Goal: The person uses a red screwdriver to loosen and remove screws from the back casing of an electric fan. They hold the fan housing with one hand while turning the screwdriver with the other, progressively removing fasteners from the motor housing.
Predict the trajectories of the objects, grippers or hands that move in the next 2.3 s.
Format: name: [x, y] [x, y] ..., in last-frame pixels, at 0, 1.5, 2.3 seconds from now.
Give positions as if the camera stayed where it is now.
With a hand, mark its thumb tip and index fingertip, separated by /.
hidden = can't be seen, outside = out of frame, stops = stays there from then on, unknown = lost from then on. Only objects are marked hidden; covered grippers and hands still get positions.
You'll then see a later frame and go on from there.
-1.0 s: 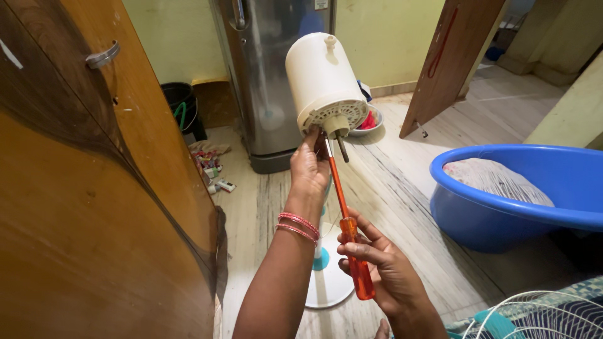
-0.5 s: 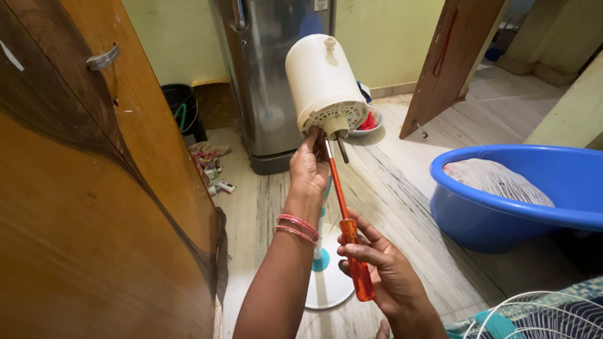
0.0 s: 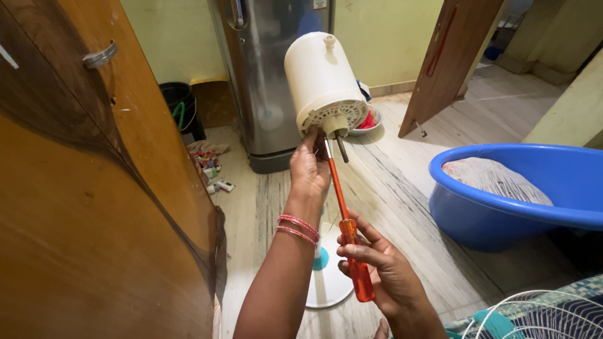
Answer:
red screwdriver: [348, 223] [347, 222] [361, 216]
left hand: [314, 129]/[313, 127] [317, 128]/[315, 124] [327, 148]/[330, 145]
right hand: [349, 249]/[346, 216] [349, 248]/[345, 215] [365, 240]/[360, 209]

